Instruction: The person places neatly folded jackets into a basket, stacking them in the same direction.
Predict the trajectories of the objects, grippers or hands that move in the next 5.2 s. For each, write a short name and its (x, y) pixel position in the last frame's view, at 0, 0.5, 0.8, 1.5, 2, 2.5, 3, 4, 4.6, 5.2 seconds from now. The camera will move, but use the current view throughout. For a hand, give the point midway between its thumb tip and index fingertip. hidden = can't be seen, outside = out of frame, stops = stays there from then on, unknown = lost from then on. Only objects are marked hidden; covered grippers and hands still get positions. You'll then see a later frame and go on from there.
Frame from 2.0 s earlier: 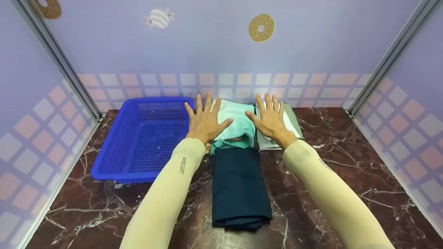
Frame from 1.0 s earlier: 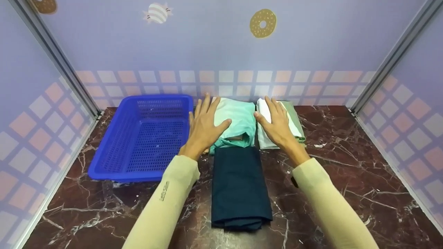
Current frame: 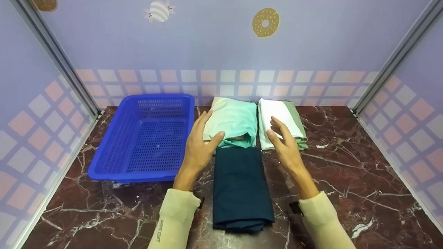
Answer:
folded dark navy jacket: (241, 188) (241, 188) (241, 188) (241, 188) (241, 188) (241, 188) (242, 188) (246, 187) (249, 183) (248, 179)
left hand: (215, 118) (216, 130) (220, 137) (222, 143) (220, 148) (220, 156) (220, 160) (224, 161) (226, 159) (226, 154)
right hand: (267, 122) (270, 129) (263, 134) (258, 141) (256, 144) (253, 154) (251, 160) (251, 159) (255, 155) (257, 151)

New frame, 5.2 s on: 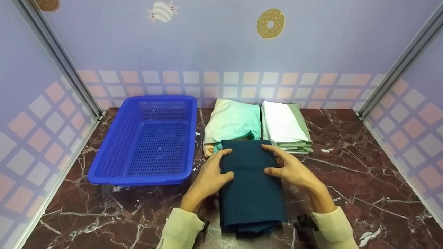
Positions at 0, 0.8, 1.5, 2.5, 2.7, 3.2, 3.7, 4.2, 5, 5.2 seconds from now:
folded dark navy jacket: (251, 184) (248, 178) (244, 173) (231, 158) (226, 156) (216, 151) (210, 149) (194, 145) (171, 137) (169, 135)
left hand: (229, 158) (225, 149) (220, 144) (205, 128) (200, 126) (192, 122) (185, 120) (171, 115) (152, 110) (150, 108)
right hand: (261, 155) (261, 148) (259, 144) (251, 127) (247, 126) (238, 123) (230, 122) (218, 119) (196, 120) (192, 119)

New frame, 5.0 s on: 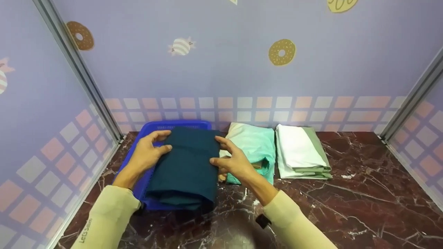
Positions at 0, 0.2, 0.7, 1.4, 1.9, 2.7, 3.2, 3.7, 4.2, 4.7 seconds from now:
folded dark navy jacket: (186, 166) (185, 163) (177, 158) (178, 161) (175, 164) (177, 175) stops
left hand: (169, 136) (167, 134) (159, 132) (159, 138) (157, 141) (164, 147) (195, 144) (224, 146) (238, 150) (238, 157)
right hand: (210, 145) (207, 144) (198, 143) (195, 146) (190, 149) (195, 150) (231, 145) (255, 149) (264, 149) (262, 154)

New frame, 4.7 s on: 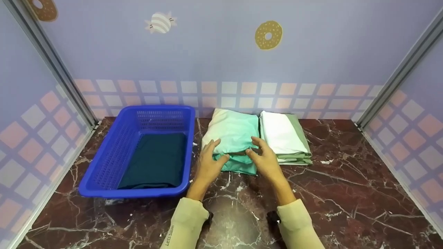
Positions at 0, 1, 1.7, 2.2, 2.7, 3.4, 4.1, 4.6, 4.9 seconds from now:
folded mint and cream gradient jacket: (233, 138) (235, 156) (234, 158) (236, 166) (241, 168) (247, 159) (239, 154) (230, 149) (223, 147)
left hand: (221, 144) (210, 151) (211, 154) (213, 153) (217, 152) (224, 144) (214, 139) (204, 134) (196, 129)
right hand: (246, 140) (254, 150) (253, 152) (254, 149) (255, 150) (265, 139) (263, 135) (255, 133) (250, 131)

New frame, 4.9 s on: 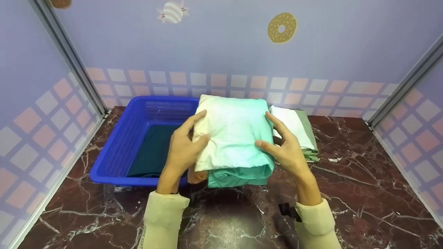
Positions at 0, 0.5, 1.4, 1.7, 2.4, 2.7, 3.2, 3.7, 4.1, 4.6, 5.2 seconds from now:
folded mint and cream gradient jacket: (233, 140) (221, 137) (190, 132) (177, 132) (161, 143) stops
left hand: (206, 121) (193, 119) (159, 112) (144, 111) (127, 114) (130, 118) (140, 114) (179, 116) (191, 120) (211, 124) (246, 122)
right hand: (259, 125) (248, 124) (219, 114) (205, 114) (183, 125) (184, 125) (197, 129) (225, 129) (249, 125) (270, 121) (295, 117)

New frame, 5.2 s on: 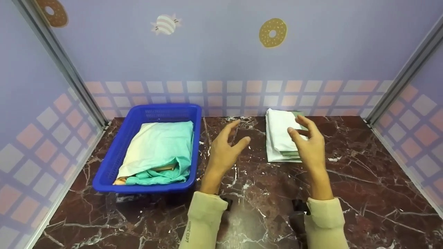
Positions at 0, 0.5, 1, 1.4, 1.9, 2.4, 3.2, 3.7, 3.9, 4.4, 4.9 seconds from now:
folded white and olive green jacket: (285, 135) (285, 135) (285, 135) (288, 134) (285, 137) (282, 157) (271, 165) (266, 165) (266, 163) (266, 157) (265, 151)
left hand: (243, 126) (266, 133) (273, 140) (275, 146) (270, 150) (256, 160) (249, 147) (246, 146) (247, 145) (246, 139) (244, 135)
right hand: (290, 119) (307, 123) (313, 134) (310, 141) (304, 142) (301, 147) (285, 142) (279, 149) (279, 147) (281, 140) (281, 136)

